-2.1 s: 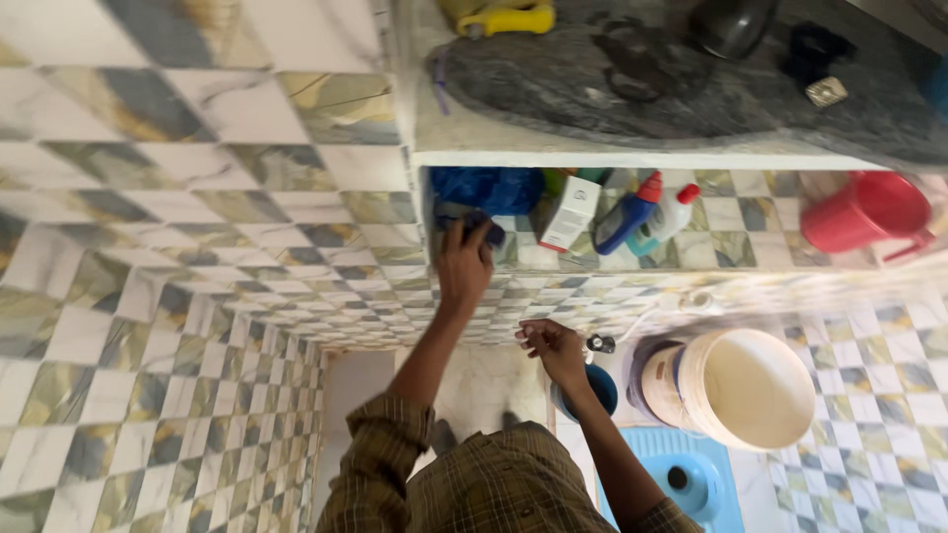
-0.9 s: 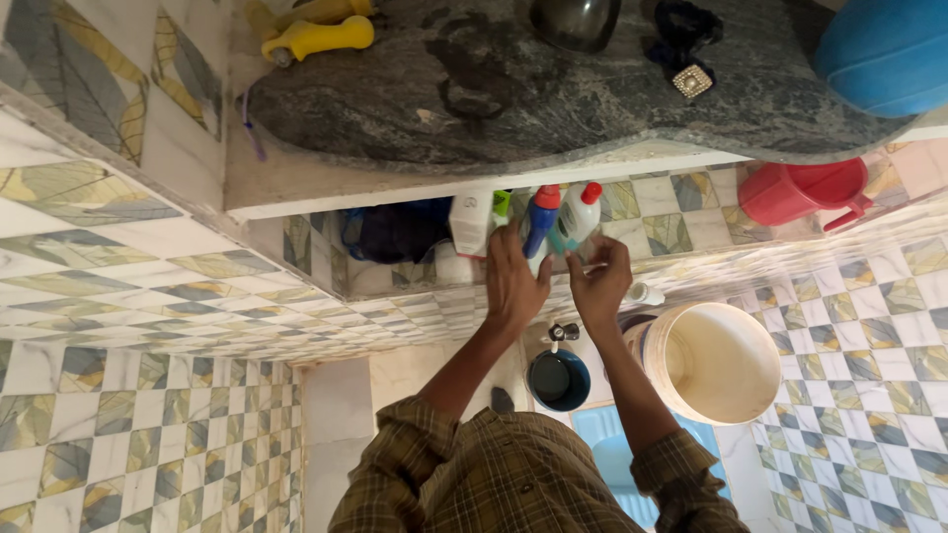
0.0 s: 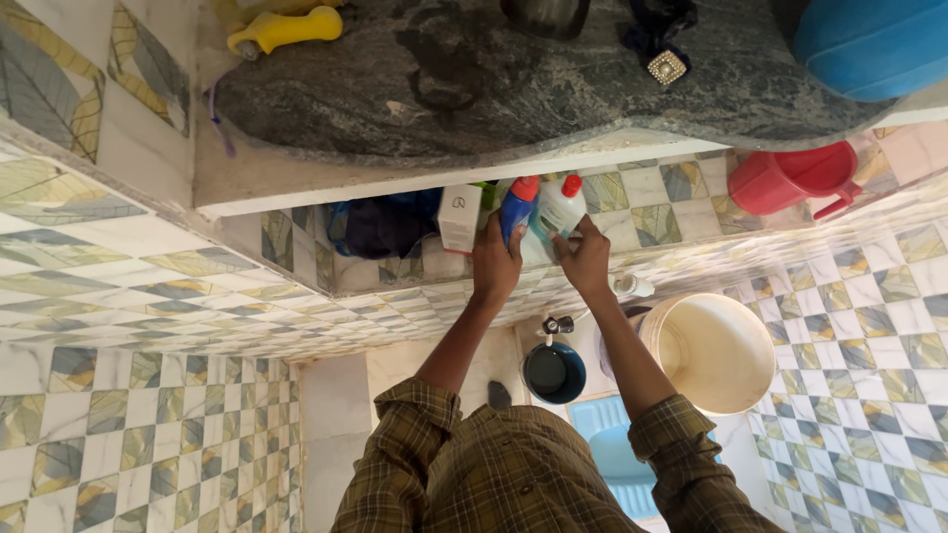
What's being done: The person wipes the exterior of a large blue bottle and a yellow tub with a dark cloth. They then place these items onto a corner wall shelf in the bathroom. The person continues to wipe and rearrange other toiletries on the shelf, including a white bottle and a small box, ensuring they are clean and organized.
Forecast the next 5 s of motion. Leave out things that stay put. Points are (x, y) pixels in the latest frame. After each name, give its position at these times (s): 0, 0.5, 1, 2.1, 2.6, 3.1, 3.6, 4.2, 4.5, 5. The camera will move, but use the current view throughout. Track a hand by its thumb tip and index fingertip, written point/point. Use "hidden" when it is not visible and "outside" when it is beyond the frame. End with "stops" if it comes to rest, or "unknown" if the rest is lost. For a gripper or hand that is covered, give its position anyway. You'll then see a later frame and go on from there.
white and teal bottle with red cap: (560, 209) (554, 230) (536, 242) (352, 393) (332, 431) (409, 341) (484, 306) (443, 320) (366, 374) outside
blue cleaner bottle with red cap: (515, 212) (503, 221) (489, 249) (299, 450) (280, 498) (347, 371) (396, 270) (391, 263) stops
left hand: (522, 228)/(504, 210) (502, 242)/(488, 224) (484, 271)/(471, 253) (292, 492)/(268, 491) outside (334, 411)/(314, 401) (385, 300)/(370, 287) (343, 340)/(336, 325) (337, 423)/(317, 406) outside
right hand: (552, 232)/(565, 215) (546, 246)/(556, 237) (527, 262)/(534, 253) (345, 436)/(346, 418) (326, 481)/(326, 462) (395, 386)/(400, 367) (472, 342)/(481, 325) (433, 356)/(439, 339) (364, 416)/(360, 399) outside

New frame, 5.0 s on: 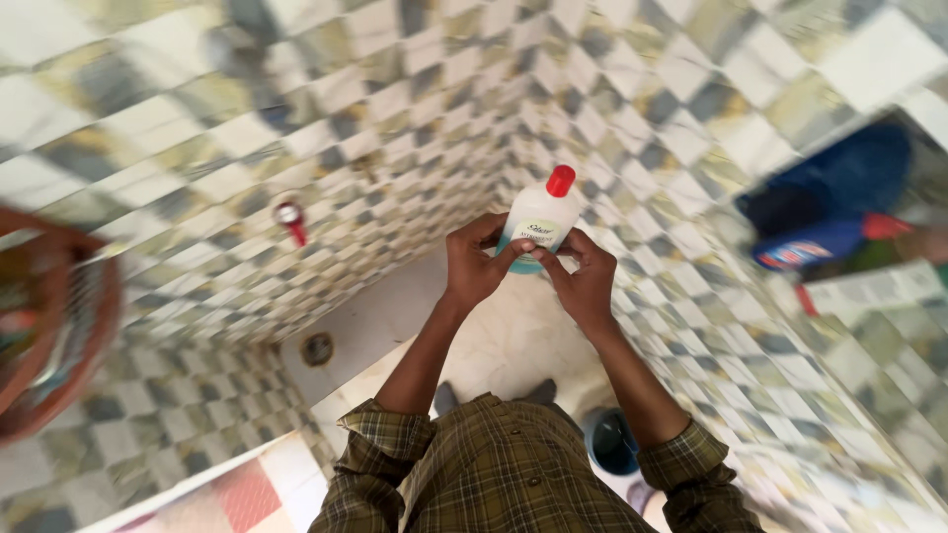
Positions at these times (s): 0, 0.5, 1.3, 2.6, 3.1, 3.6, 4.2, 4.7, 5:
white and teal bottle with red cap: (539, 222) (303, 230) outside outside outside outside outside outside outside
left hand: (530, 240)/(520, 217) (310, 254)/(289, 238) outside outside outside outside stops
right hand: (537, 249)/(545, 233) (339, 263)/(341, 238) outside outside outside outside outside outside outside

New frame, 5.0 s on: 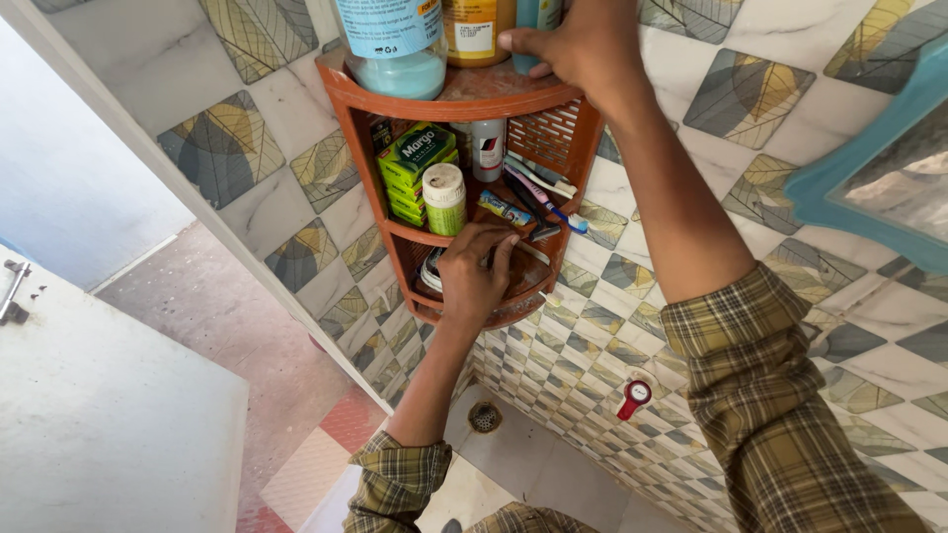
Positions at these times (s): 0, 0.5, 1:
white and teal bottle with red cap: (538, 18) (536, 24) (544, 41)
right hand: (510, 33)/outside (511, 45)/(545, 11) (598, 103)/(616, 92)

